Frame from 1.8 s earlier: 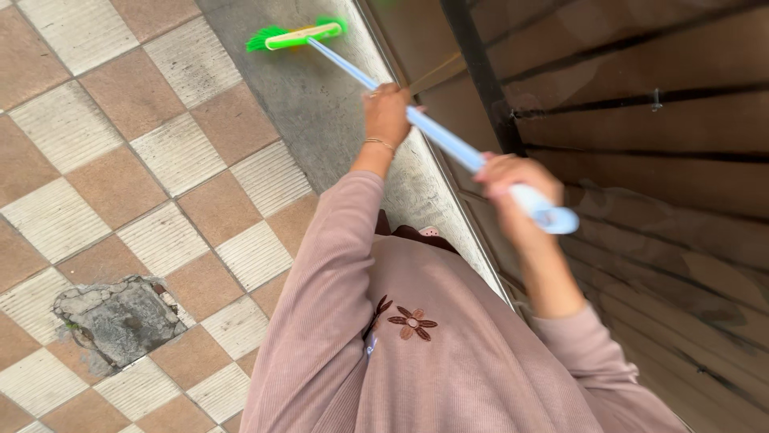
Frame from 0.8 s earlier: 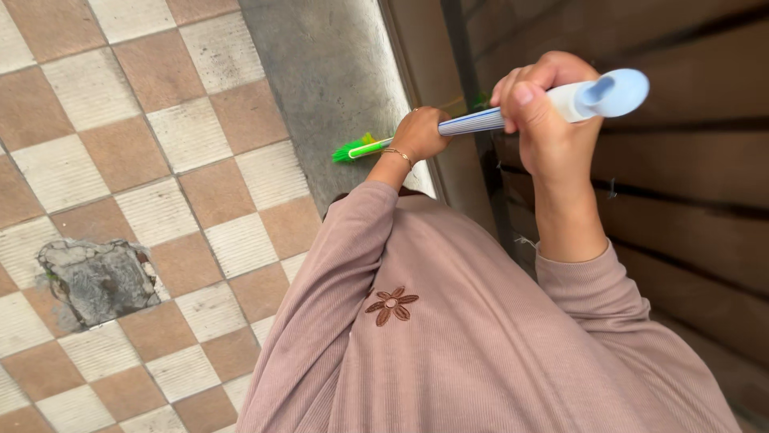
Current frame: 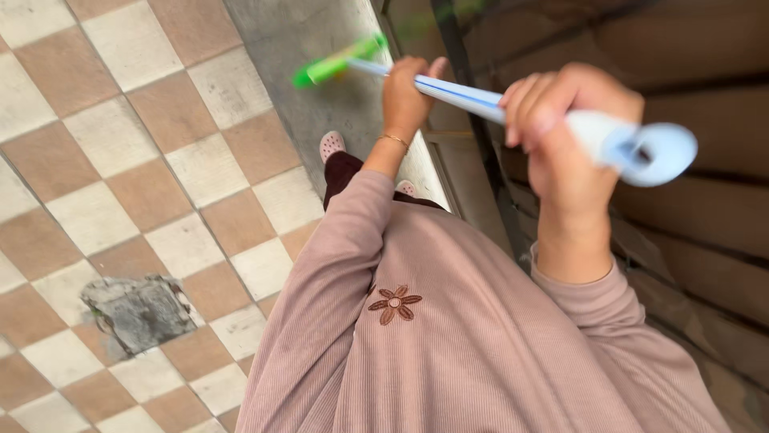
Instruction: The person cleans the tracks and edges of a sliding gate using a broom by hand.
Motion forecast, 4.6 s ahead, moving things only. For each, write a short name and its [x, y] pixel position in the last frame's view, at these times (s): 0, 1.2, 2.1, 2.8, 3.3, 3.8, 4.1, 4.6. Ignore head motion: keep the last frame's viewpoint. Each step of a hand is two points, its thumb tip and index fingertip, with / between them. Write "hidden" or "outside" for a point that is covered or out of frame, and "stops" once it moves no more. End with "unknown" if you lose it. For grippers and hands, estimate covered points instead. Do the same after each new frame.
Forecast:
green broom with light blue handle: [423, 84] outside outside outside outside outside outside outside
left hand: [440, 67]/[422, 79] [385, 21]/[372, 33] outside outside outside outside outside outside
right hand: [525, 117]/[530, 130] outside outside outside outside outside outside outside

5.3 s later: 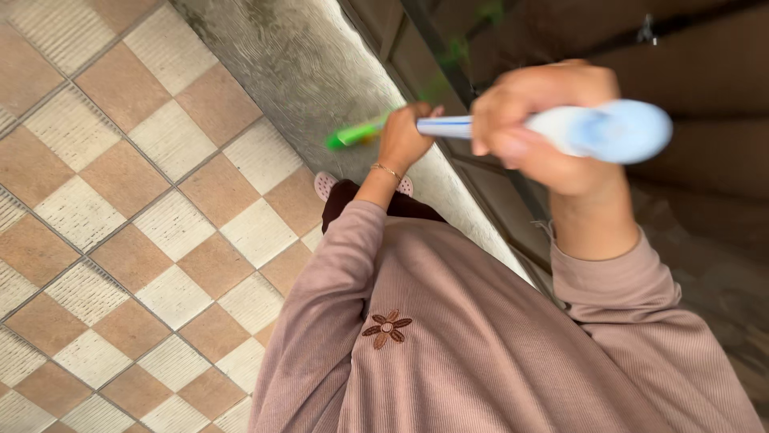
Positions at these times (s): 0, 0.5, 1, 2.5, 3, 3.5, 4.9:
green broom with light blue handle: [427, 126] [307, 28] outside outside outside outside outside
left hand: [441, 108]/[426, 123] [350, 37]/[330, 41] [341, 10]/[330, 27] outside outside outside outside
right hand: [492, 145]/[506, 151] [335, 89]/[352, 82] outside outside outside outside outside

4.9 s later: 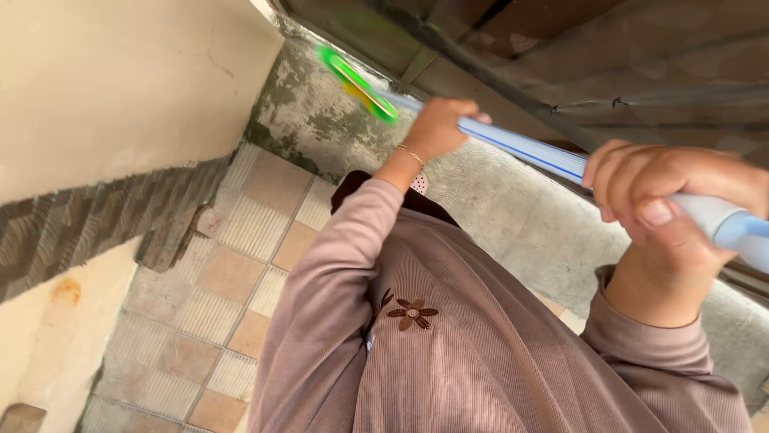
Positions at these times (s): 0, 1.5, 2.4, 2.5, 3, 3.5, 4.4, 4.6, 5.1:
green broom with light blue handle: [466, 125] [344, 2] [329, 31] [311, 25] [278, 29] [281, 33] outside outside outside
left hand: [481, 121]/[465, 129] [387, 31]/[376, 41] [380, 65]/[365, 69] [366, 59]/[352, 68] [342, 61]/[340, 57] [332, 57]/[330, 58] outside outside [331, 18]/[327, 16]
right hand: [618, 210]/[618, 218] [499, 33]/[483, 57] [403, 34]/[404, 56] outside/[356, 11] [213, 21]/[222, 30] [245, 57]/[258, 68] outside outside outside

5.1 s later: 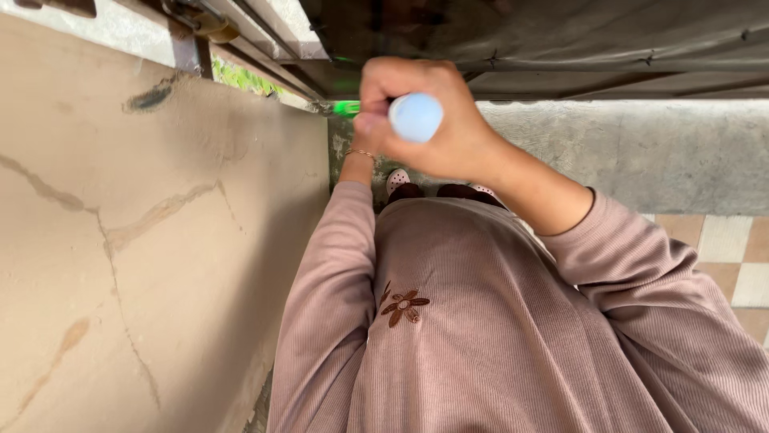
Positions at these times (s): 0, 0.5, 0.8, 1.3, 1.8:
green broom with light blue handle: [390, 114] [437, 107] [504, 144] [656, 194] outside
left hand: [408, 102]/[402, 101] [443, 110]/[443, 100] [510, 150]/[511, 137] [677, 203]/[673, 195] [768, 260]/[768, 250]
right hand: [362, 127]/[386, 118] [689, 150]/outside outside outside outside

